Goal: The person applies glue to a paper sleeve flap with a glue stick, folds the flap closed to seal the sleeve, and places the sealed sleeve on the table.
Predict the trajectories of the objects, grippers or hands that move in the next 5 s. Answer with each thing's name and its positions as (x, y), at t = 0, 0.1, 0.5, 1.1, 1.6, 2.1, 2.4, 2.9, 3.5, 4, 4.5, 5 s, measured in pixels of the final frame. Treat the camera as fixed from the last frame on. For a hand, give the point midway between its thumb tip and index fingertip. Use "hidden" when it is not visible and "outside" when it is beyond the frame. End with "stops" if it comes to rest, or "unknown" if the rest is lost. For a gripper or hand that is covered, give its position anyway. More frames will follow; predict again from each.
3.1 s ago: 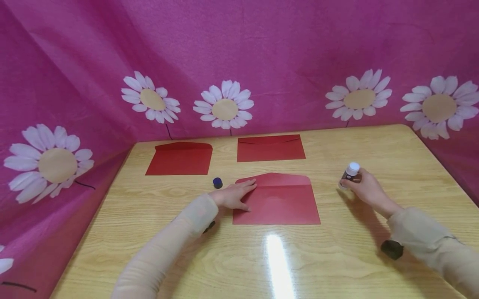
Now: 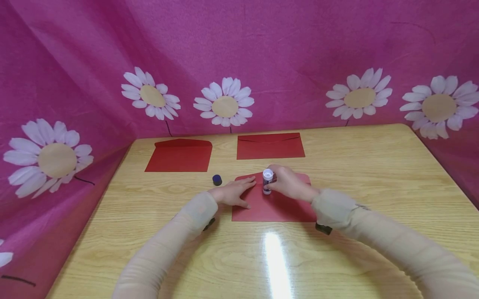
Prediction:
glue stick: (268, 181) (267, 182) (267, 183) (273, 183) (286, 183) (283, 183) (276, 184) (265, 184) (272, 185) (282, 185) (283, 184) (272, 184)
right hand: (267, 181) (266, 181) (266, 183) (272, 184) (284, 184) (281, 184) (275, 184) (264, 185) (271, 181) (280, 185) (282, 185) (271, 185)

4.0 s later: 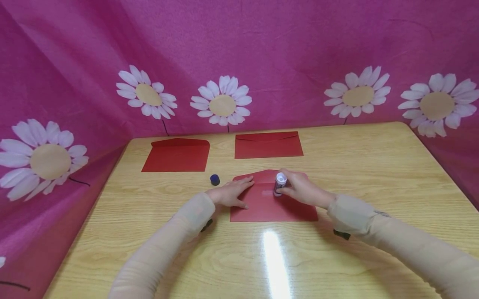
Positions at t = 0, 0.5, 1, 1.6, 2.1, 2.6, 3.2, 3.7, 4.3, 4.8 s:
glue stick: (280, 184) (282, 184) (271, 184) (266, 185) (278, 184) (289, 183) (293, 189) (298, 178) (324, 166) (337, 159)
right hand: (278, 184) (280, 185) (269, 185) (265, 185) (276, 184) (287, 185) (299, 183) (299, 178) (322, 166) (333, 159)

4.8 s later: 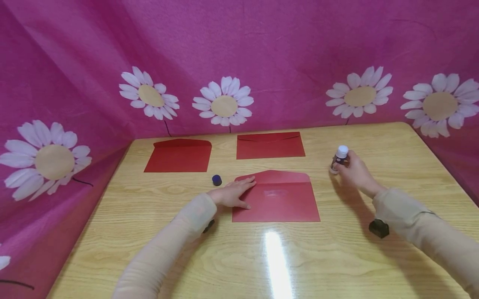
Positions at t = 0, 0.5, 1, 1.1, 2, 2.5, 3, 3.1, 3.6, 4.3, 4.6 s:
right hand: (335, 159) (336, 157) (335, 158) (335, 158) (347, 153) (316, 163) (297, 180) (295, 183) (293, 184) stops

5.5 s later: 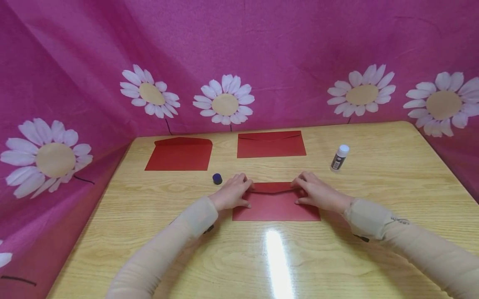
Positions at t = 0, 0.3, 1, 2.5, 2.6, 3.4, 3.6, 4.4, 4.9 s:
right hand: (293, 193) (293, 193) (293, 194) (264, 203) (266, 203) (289, 201) (291, 200) (273, 205) (260, 202)

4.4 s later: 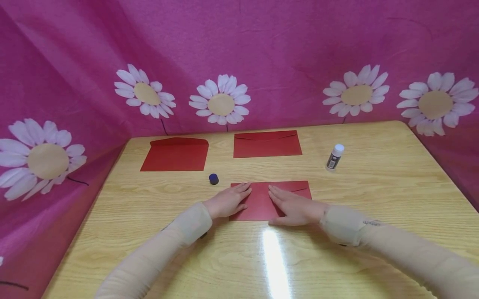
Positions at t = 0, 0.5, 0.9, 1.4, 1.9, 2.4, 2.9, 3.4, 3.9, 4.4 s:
red paper envelope: (271, 200) (271, 200) (271, 200) (271, 200) (272, 200) (271, 200) (271, 200) (272, 199) (272, 198) (273, 183)
right hand: (269, 205) (256, 202) (259, 202) (273, 204) (286, 200) (292, 189) (311, 182) (314, 184) (311, 187) (311, 177)

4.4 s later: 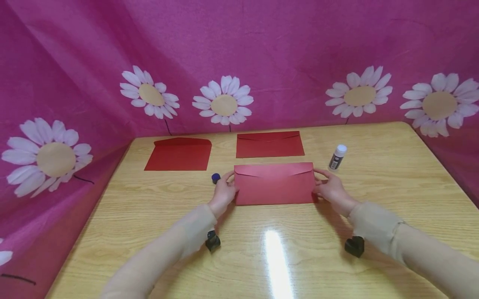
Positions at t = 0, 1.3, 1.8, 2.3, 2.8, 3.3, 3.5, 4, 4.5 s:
red paper envelope: (275, 183) (272, 156) stops
left hand: (240, 177) (241, 154) (242, 155) (243, 158) (244, 159) (247, 146) (246, 146) (225, 154) (199, 163)
right hand: (313, 178) (306, 154) (304, 152) unknown

